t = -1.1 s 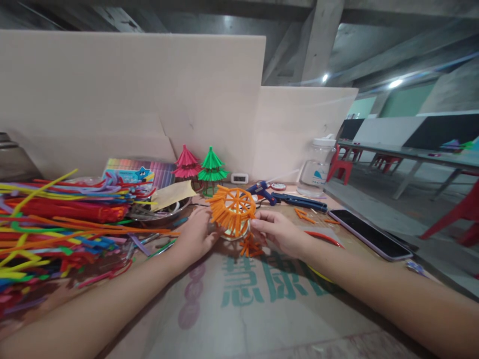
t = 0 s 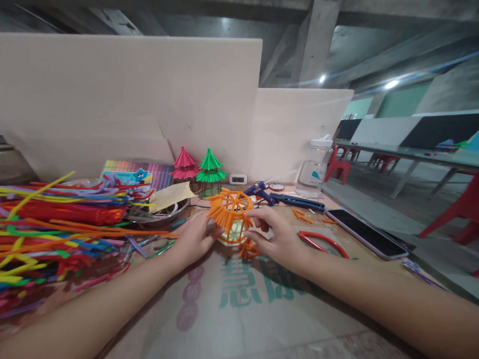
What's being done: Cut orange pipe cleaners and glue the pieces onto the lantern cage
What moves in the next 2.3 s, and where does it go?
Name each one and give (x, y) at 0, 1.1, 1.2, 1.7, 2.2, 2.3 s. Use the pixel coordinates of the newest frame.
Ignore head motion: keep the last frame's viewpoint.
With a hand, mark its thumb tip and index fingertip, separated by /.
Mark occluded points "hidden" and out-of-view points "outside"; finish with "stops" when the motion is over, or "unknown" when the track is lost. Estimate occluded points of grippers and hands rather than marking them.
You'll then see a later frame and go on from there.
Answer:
right hand: (247, 232)/(244, 218) (247, 233)/(246, 217) (247, 233)/(244, 215) (249, 232)/(242, 212) (248, 229)/(244, 213) (249, 228)/(245, 208)

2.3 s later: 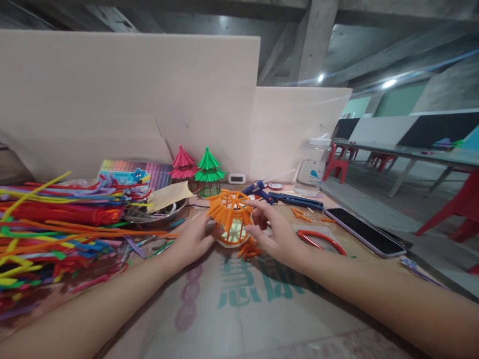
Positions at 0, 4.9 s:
orange pipe cleaner lantern cage: (231, 217) (225, 210)
blue hot glue gun: (255, 188) (274, 230)
left hand: (221, 229)/(222, 223) (217, 226)/(219, 212)
right hand: (248, 227)/(244, 207) (262, 242)/(263, 228)

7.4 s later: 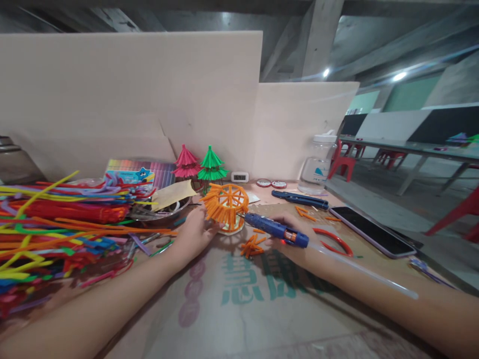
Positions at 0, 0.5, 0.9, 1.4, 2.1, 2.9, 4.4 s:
blue hot glue gun: (275, 229) (276, 223) (264, 182) (261, 188) stops
short orange pipe cleaner piece: hidden hidden hidden hidden (247, 245) (239, 223) (249, 213)
right hand: (265, 240)/(265, 226) (267, 232)/(269, 220) (261, 190)/(265, 193) (266, 198)/(269, 195) (251, 245)/(244, 245) (242, 225)/(242, 227) (241, 222)/(245, 233)

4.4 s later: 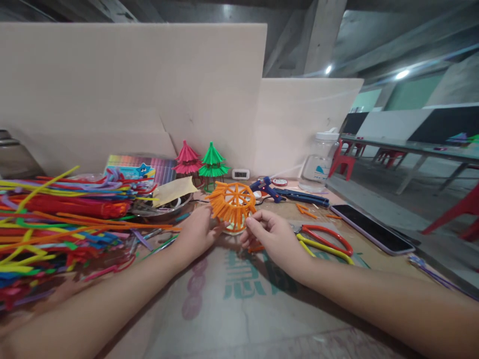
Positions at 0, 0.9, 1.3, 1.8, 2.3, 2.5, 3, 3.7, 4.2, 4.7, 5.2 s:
right hand: (243, 218)/(247, 229) (248, 227)/(246, 208) (246, 224)/(243, 210) (246, 224)/(245, 212) (247, 224)/(246, 207) (248, 224)/(245, 215) (245, 224)/(244, 207) (245, 224)/(244, 210) (246, 223)/(244, 208) (269, 188)/(273, 197) (270, 200)/(273, 192)

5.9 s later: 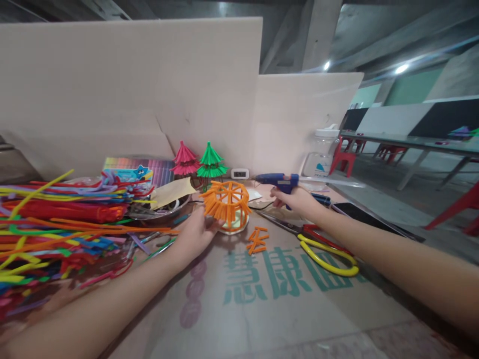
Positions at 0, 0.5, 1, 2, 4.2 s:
blue hot glue gun: (278, 181) (291, 225) (286, 225) (285, 226) (268, 181)
right hand: (271, 192)/(272, 197) (273, 235)/(278, 231) (273, 234)/(275, 225) (272, 234)/(273, 225) (264, 190)/(266, 191)

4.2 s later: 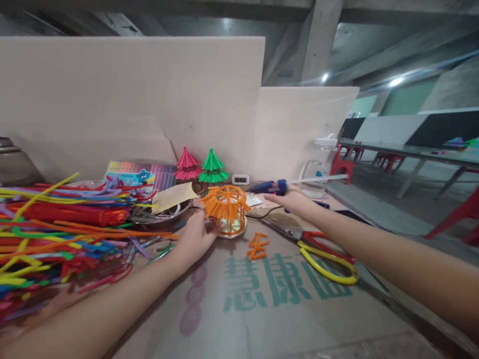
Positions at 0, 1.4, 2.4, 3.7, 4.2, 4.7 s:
short orange pipe cleaner piece: hidden (266, 216) (254, 217) (252, 218) stops
right hand: (265, 196)/(267, 198) (269, 217)/(265, 212) (256, 224)/(262, 233) (248, 226)/(254, 233) (249, 221)/(254, 230) (260, 222)/(247, 218)

